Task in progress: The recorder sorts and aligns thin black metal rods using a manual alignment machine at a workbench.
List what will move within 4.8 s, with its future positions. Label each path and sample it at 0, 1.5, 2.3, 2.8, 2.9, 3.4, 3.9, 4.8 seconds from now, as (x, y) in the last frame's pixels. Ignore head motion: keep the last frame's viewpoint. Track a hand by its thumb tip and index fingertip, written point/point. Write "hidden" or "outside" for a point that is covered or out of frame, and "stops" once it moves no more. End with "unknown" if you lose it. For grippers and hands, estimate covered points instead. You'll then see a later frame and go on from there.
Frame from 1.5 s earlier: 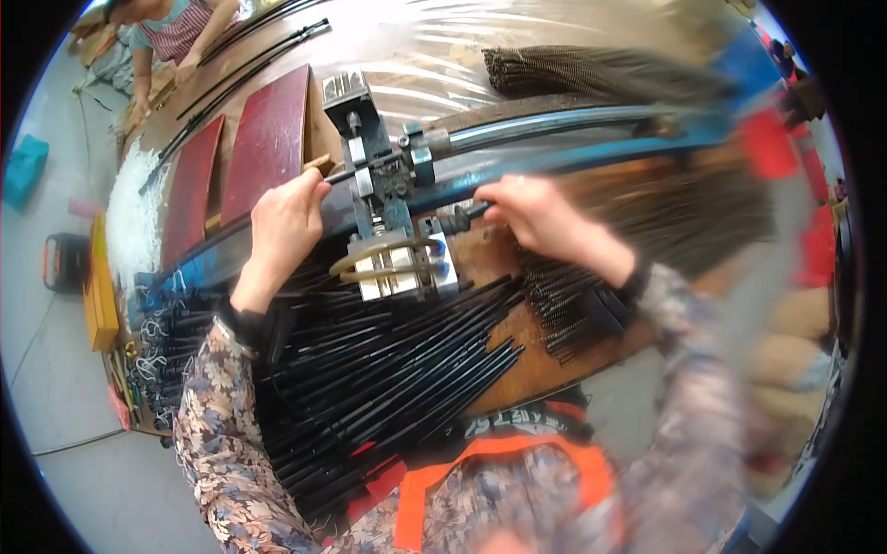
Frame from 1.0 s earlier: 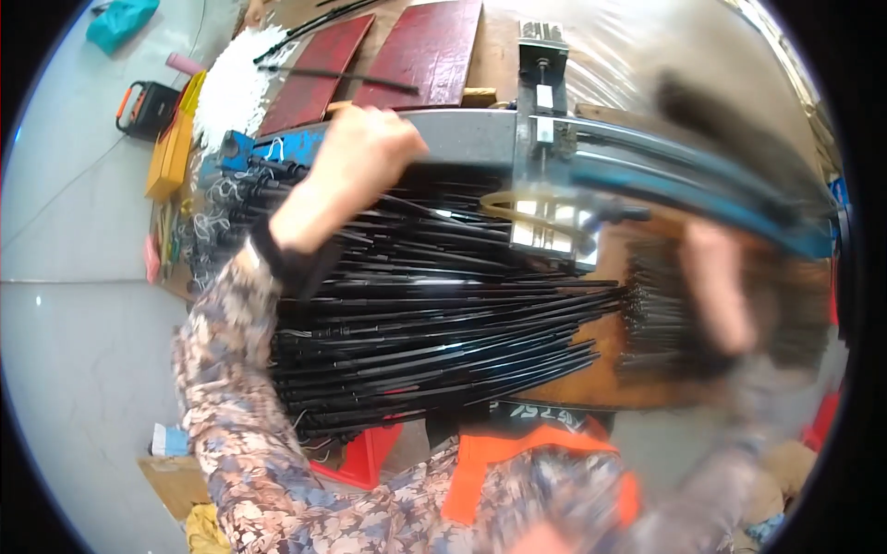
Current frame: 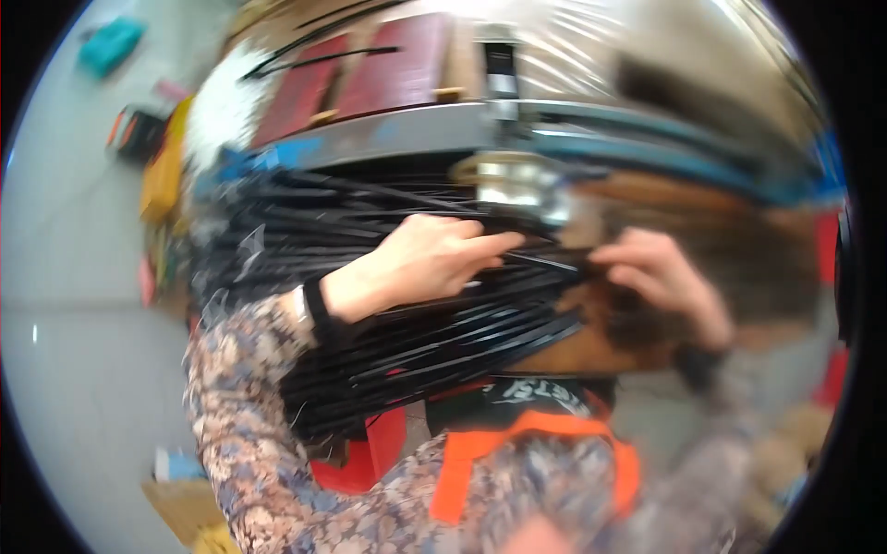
black umbrella shaft rod: (409, 235) (290, 205) (500, 91) (411, 111) (419, 115) (219, 106) (176, 191) (186, 178)
long thin coil spring: (679, 263) (665, 276) (714, 214) (661, 197) (649, 201) (521, 15) outside outside
left hand: (491, 267)/(515, 242) (496, 234)/(515, 220) (526, 140)/(587, 126) (434, 128)/(491, 108) (434, 143)/(500, 117) (231, 96)/(232, 77) (183, 180)/(180, 161) (201, 168)/(198, 144)
right hand: (614, 277)/(602, 261) (591, 250)/(591, 244) (627, 210)/(672, 142) (646, 195)/(652, 168) (610, 192)/(623, 150) (640, 162)/(636, 144) (465, 62)/(463, 62) (462, 59)/(461, 60)

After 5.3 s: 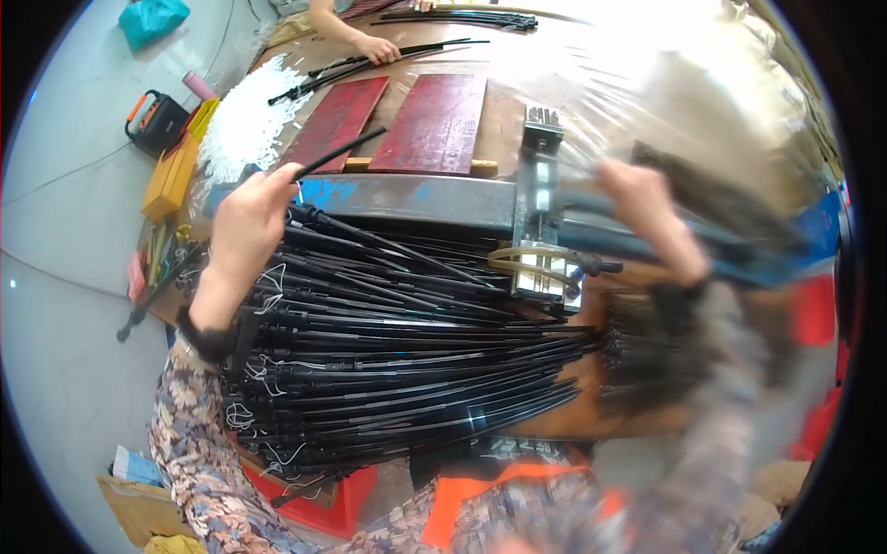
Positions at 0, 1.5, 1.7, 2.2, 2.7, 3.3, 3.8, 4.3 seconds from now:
black umbrella shaft rod: (243, 211) (449, 177) (440, 181) (357, 146) (334, 100) hidden hidden hidden
black umbrella shaft rod: hidden hidden hidden hidden (377, 275) (522, 338) (594, 251) (609, 221)
long thin coil spring: hidden hidden hidden hidden hidden (689, 358) (704, 320) (721, 321)
left hand: (292, 188)/(299, 167) (487, 192)/(483, 192) (494, 196)/(491, 196) (410, 181)/(394, 183) (409, 304)/(399, 291) (607, 363)/(598, 350) (609, 272)/(643, 261) (637, 266)/(657, 255)
right hand: (610, 185)/(602, 177) (610, 281)/(608, 261) (610, 289)/(607, 272) (608, 307)/(605, 296) (624, 307)/(623, 296) (614, 367)/(626, 348) (689, 306)/(709, 285) (719, 313)/(737, 299)

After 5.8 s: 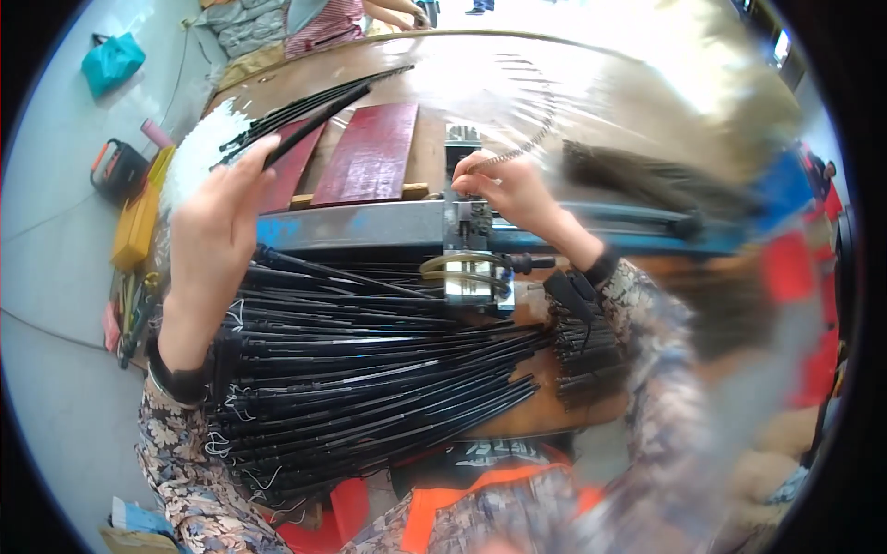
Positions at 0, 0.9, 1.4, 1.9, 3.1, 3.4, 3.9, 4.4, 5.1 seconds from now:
black umbrella shaft rod: (222, 187) (360, 195) (358, 205) (376, 203) (331, 122) hidden hidden hidden hidden
black umbrella shaft rod: hidden hidden hidden hidden hidden (361, 299) (441, 324) (518, 236) (482, 222)
long thin coil spring: hidden hidden hidden hidden hidden (615, 300) (638, 322) (653, 282) (642, 284)
metal sliding carriage of the machine: (689, 224) (676, 214) (666, 217) (533, 205) hidden hidden (683, 231) stops
left hand: (262, 178)/(274, 136) (476, 196)/(474, 190) (462, 204)/(447, 205) (439, 203)/(427, 205) (403, 295)/(419, 283) (394, 310)/(408, 296) (471, 342)/(495, 322) (527, 251)/(558, 244) (523, 246)/(539, 238)
right hand: (461, 182)/(458, 177) (661, 214)/(661, 211) (653, 217)/(649, 211) (572, 273)/(573, 252) (556, 289)/(561, 286) (560, 304)/(558, 296) (560, 339)/(559, 313) (625, 280)/(650, 245) (607, 266)/(624, 234)

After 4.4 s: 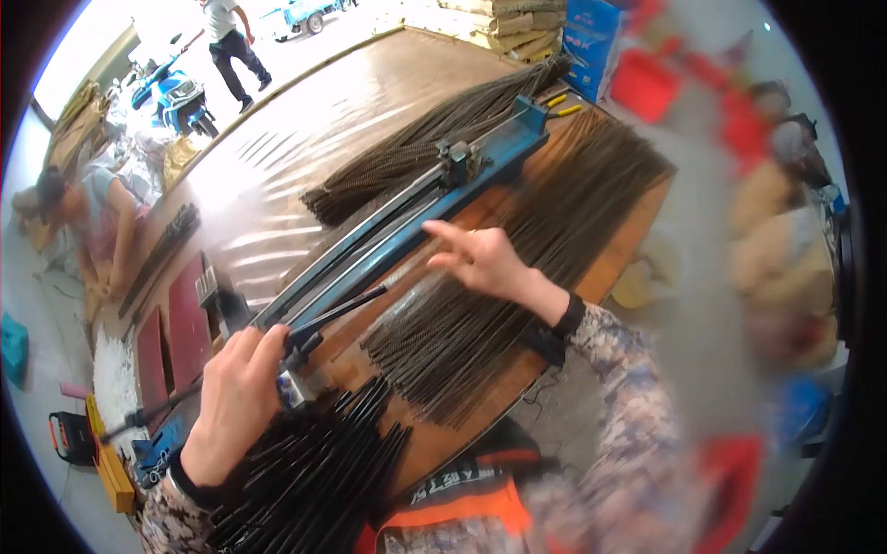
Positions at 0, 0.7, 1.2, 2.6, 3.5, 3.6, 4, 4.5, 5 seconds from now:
black umbrella shaft rod: (243, 360) (230, 362) (175, 422) (136, 465) (188, 398) (190, 396) (194, 391) (209, 372) (165, 380)
long thin coil spring: (464, 249) (429, 276) (360, 316) (163, 286) hidden hidden hidden hidden hidden
metal sliding carriage of the machine: (459, 162) (459, 162) (459, 162) (459, 162) (473, 169) (470, 172) (347, 260) (449, 176) (449, 176)
black machine lever handle: (310, 342) (310, 342) (310, 342) (310, 342) (310, 342) (310, 342) (310, 342) (311, 344) (295, 359)
left hand: (269, 360)/(285, 333) (278, 350)/(282, 334) (225, 399)/(221, 374) (145, 450)/(135, 435) (245, 348)/(239, 355) (245, 349)/(239, 357) (236, 352)/(232, 358) (232, 357)/(228, 361) (217, 388)/(210, 389)
right hand: (434, 274)/(428, 221) (382, 291)/(363, 251) (373, 334)/(363, 322) (259, 344)/(263, 337) (445, 189)/(437, 182) (440, 192)/(429, 185) (383, 319)/(366, 303) (344, 346)/(333, 334) (400, 338)/(399, 321)

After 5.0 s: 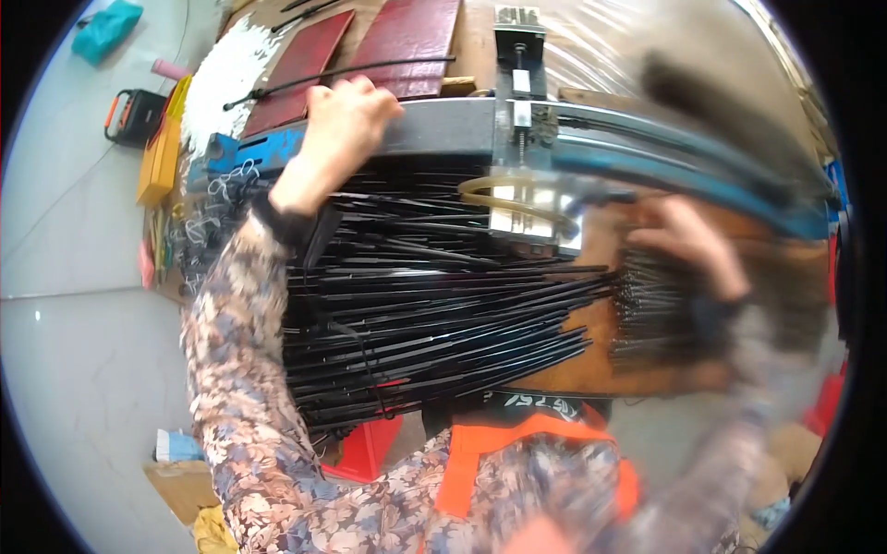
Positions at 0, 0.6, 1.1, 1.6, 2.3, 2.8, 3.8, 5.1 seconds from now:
black umbrella shaft rod: hidden (361, 212) (370, 232) (416, 238) (311, 260) (432, 113) (403, 161) (185, 75)
long thin coil spring: hidden hidden (698, 288) (680, 284) (664, 299) (707, 156) (650, 234) outside
left hand: (405, 120)/(393, 115) (432, 251)/(427, 233) (459, 250)/(458, 245) (494, 259)/(495, 248) (475, 265)/(491, 245) (469, 126)/(557, 94) (441, 167)/(521, 150) (201, 74)/(206, 35)
right hand: (633, 240)/(638, 222) (639, 252)/(649, 252) (642, 277)/(638, 266) (575, 274)/(580, 253) (583, 259)/(587, 255) (691, 203)/(721, 167) (621, 223)/(639, 200) (624, 103)/(615, 100)

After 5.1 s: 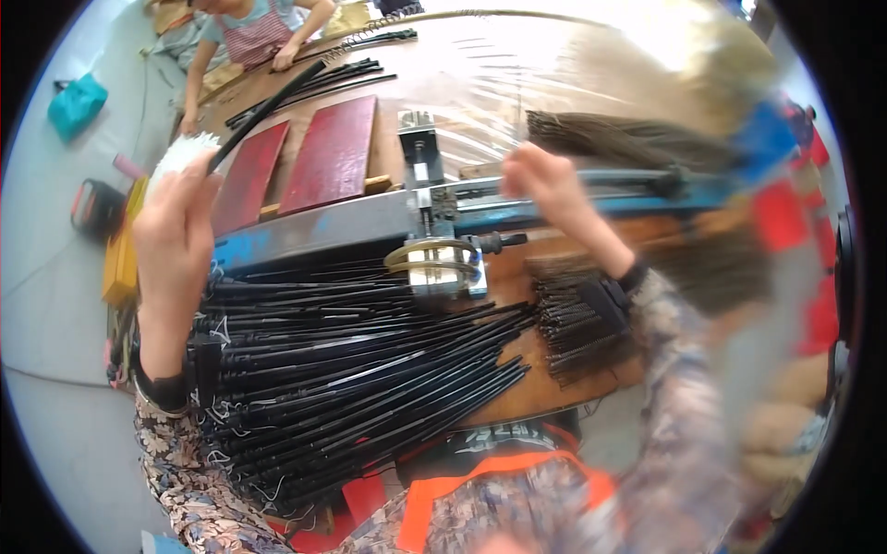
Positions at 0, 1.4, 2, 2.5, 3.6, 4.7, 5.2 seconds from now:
black umbrella shaft rod: (187, 187) (288, 213) (296, 216) (342, 201) (261, 158) hidden hidden
black umbrella shaft rod: hidden hidden hidden hidden (373, 328) (457, 195) (456, 176)
long thin coil spring: hidden hidden hidden hidden (604, 287) (654, 237) (642, 232)
metal sliding carriage of the machine: (671, 184) (645, 171) (606, 178) (695, 181) stops
left hand: (203, 187)/(207, 155) (402, 193)/(392, 192) (400, 199)/(386, 204) (390, 198)/(382, 200) (459, 336)/(459, 325) (494, 213)/(530, 197) (486, 198)/(528, 180)
right hand: (507, 166)/(500, 166) (631, 170)/(631, 171) (598, 199)/(592, 182) (535, 255)/(529, 232) (531, 292)/(513, 273) (616, 239)/(631, 200) (622, 248)/(630, 215)

